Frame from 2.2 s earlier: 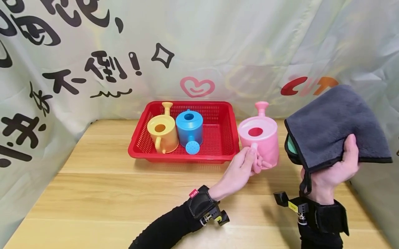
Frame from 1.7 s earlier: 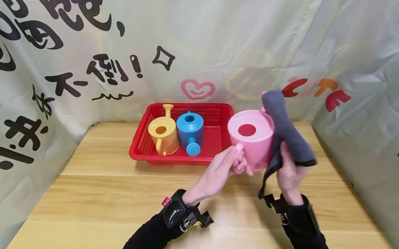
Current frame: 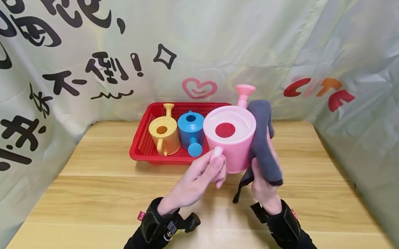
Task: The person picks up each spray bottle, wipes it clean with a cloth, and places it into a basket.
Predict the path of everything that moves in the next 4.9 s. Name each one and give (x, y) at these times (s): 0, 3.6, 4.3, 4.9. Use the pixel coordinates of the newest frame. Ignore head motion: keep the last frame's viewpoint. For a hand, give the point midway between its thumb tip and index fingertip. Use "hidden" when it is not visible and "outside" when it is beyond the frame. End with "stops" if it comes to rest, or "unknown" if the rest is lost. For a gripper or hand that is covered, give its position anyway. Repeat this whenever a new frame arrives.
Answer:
pink watering can: (230, 136) (224, 147) (224, 135) (245, 137)
dark gray cloth: (263, 140) (261, 160) (263, 155) (282, 147)
left hand: (227, 170) (200, 133) (193, 141) (216, 158)
right hand: (263, 147) (257, 145) (263, 142) (276, 140)

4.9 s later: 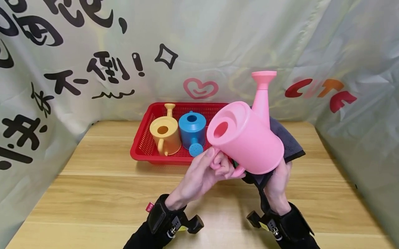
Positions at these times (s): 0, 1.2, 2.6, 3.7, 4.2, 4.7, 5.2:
pink watering can: (246, 138) (221, 128) (229, 136) (230, 137) stops
dark gray cloth: (284, 147) (253, 151) (261, 149) (257, 159) stops
left hand: (218, 159) (224, 165) (235, 173) (233, 179) (234, 184) (236, 183) (237, 181)
right hand: (278, 141) (254, 148) (268, 147) (258, 146) (255, 149) stops

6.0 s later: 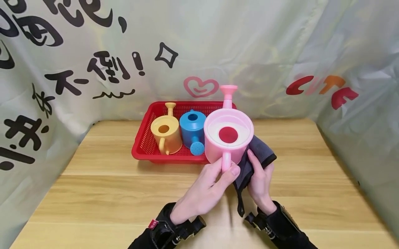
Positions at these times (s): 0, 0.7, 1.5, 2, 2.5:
left hand: (239, 174) (238, 171) (231, 169) stops

